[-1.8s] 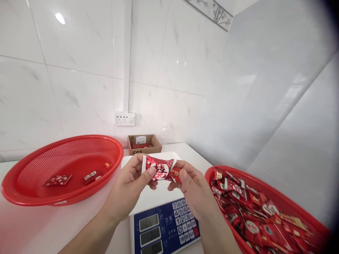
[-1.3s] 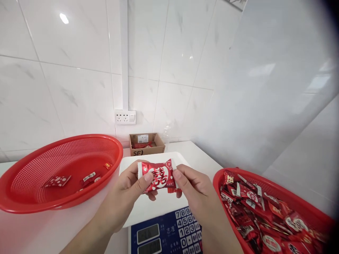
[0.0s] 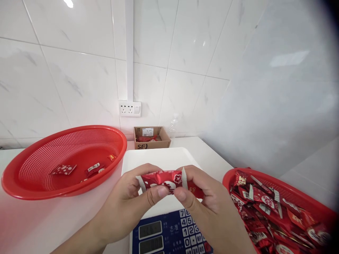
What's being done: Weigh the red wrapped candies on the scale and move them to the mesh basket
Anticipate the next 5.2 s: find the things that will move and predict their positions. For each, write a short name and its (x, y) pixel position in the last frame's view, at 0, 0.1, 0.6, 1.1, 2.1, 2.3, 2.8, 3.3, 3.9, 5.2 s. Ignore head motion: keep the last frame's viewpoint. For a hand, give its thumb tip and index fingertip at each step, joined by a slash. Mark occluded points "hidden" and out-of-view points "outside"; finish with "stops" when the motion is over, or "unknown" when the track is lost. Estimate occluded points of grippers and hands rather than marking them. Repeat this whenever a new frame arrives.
red and white double-happiness candy: (163, 181) (164, 182) (166, 185) (174, 181) (174, 178) (175, 179) (173, 180) (175, 186) (169, 168) (165, 166)
left hand: (170, 183)/(168, 189) (171, 186)/(170, 191) (173, 190)/(169, 195) (165, 175)/(170, 190) (160, 172)/(160, 192) (154, 171)/(152, 199) (150, 170)/(148, 199) (150, 176)/(147, 204) (146, 154)/(146, 158) (162, 173)/(165, 192)
right hand: (171, 182)/(173, 194) (168, 185)/(171, 191) (171, 184)/(174, 194) (179, 174)/(174, 180) (187, 167)/(195, 194) (187, 167)/(197, 195) (190, 169)/(195, 194) (194, 175)/(195, 193) (179, 162)/(178, 171) (175, 176)/(171, 193)

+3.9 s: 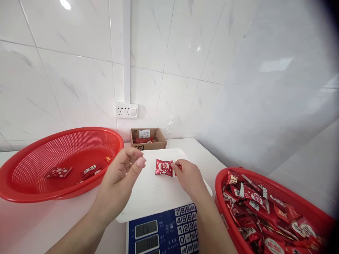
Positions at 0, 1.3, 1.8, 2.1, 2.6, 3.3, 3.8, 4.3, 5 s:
red and white double-happiness candy: (164, 168) (158, 166) stops
orange-red candy with gold lettering: hidden (161, 181) (161, 187) (161, 178) (164, 189) (166, 197) (160, 189) (181, 193) (163, 199)
left hand: (142, 154)/(142, 158) (156, 172)/(159, 190) (153, 174)/(154, 200) (151, 165)/(153, 192) (158, 180)/(161, 201) (162, 198)/(167, 212) (158, 183)/(162, 191) (162, 182)/(158, 201) (159, 190)/(147, 220)
right hand: (174, 162)/(173, 171) (168, 174)/(165, 190) (171, 179)/(171, 198) (169, 182)/(165, 170) (172, 177)/(170, 189) (171, 191)/(176, 215) (155, 201)/(168, 216) (168, 185)/(173, 209) (177, 177)/(177, 208)

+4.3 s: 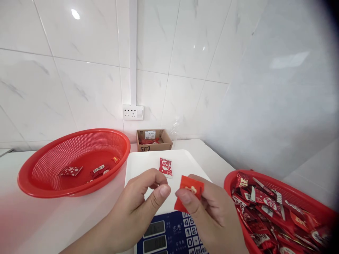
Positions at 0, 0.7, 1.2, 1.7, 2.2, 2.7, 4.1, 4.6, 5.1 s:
orange-red candy with gold lettering: (189, 193) (172, 199) (170, 194) (171, 192) (174, 187) (177, 192) hidden (168, 179) (168, 179)
left hand: (171, 182)/(167, 200) (168, 189)/(156, 218) (161, 172)/(156, 203) (159, 174)/(156, 203) (163, 181)/(162, 215) (169, 185)/(169, 215) (106, 178)/(117, 165) unknown
right hand: (177, 184)/(182, 209) (185, 177)/(186, 208) (185, 185)/(185, 217) (186, 183)/(186, 215) (191, 180)/(191, 214) (198, 220)/(170, 206) (148, 180)/(153, 164) (216, 185)/(214, 162) outside/(245, 218)

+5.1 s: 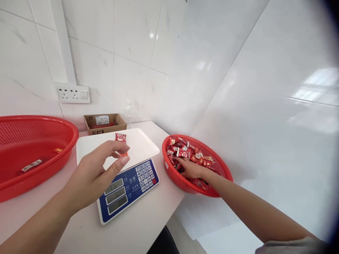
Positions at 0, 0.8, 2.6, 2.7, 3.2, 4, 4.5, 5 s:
dark red candy with rectangular white label: hidden hidden (132, 130) (132, 130) (130, 125) (131, 131) (130, 137) (125, 135)
dark red candy with rectangular white label: hidden hidden (116, 204) (109, 166) (116, 151) (107, 147) (108, 153) (108, 150)
red candy with round white label: hidden hidden (139, 143) (137, 146) (136, 166) hidden hidden (138, 148)
left hand: (125, 155)/(126, 152) (138, 162)/(139, 144) (123, 191)/(115, 192) (120, 165)/(114, 169) (114, 134)/(121, 141) (109, 142)/(107, 150) (107, 147)/(107, 150) (111, 145)/(111, 146)

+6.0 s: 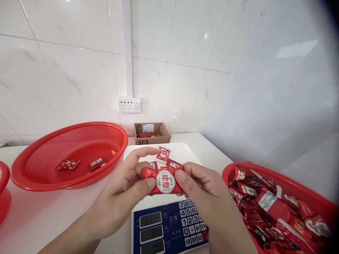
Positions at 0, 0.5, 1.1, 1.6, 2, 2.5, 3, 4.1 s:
orange-red candy with gold lettering: (166, 173) (166, 173) (166, 173) (166, 173) (167, 174) (166, 175) (169, 183) (157, 189)
dark red candy with rectangular white label: (174, 165) (174, 165) (174, 165) (174, 165) (174, 165) (172, 168) (170, 166) (162, 176)
red candy with round white label: (164, 181) (171, 187) (163, 175) (152, 179) (155, 174) (155, 178) (152, 179) (146, 190)
left hand: (156, 177)/(157, 153) (159, 173)/(163, 165) (152, 161)/(149, 182) (146, 167)/(142, 173) (153, 176)/(157, 176) (155, 178)/(156, 178) (157, 180)/(157, 167) (152, 170)/(155, 162)
right hand: (174, 167)/(188, 192) (178, 170)/(187, 198) (175, 163)/(176, 185) (180, 160)/(177, 169) (168, 174)/(160, 177) (175, 169)/(168, 170) (169, 176)/(163, 183) (166, 174)/(159, 171)

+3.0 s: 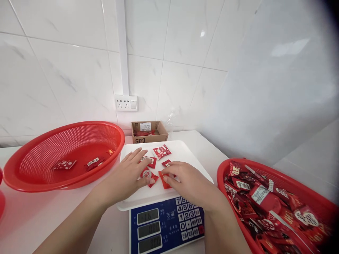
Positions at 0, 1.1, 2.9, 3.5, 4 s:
red and white double-happiness candy: (162, 152) (162, 152) (164, 158) (167, 161) (165, 161)
orange-red candy with gold lettering: (166, 180) (154, 187) stops
dark red candy with rectangular white label: (167, 164) (159, 173) (165, 179) stops
dark red candy with rectangular white label: (150, 162) (150, 162) (147, 168) stops
red candy with round white label: (149, 176) (143, 187) stops
red mesh basket with a few candies: (66, 155) (66, 155) (66, 155) (16, 156) outside
left hand: (154, 178)/(154, 165) (149, 168)/(152, 160) unknown
right hand: (166, 174)/(160, 180) (163, 172)/(155, 169) (163, 163)/(160, 153) (167, 165)/(162, 153) (166, 166)/(160, 154)

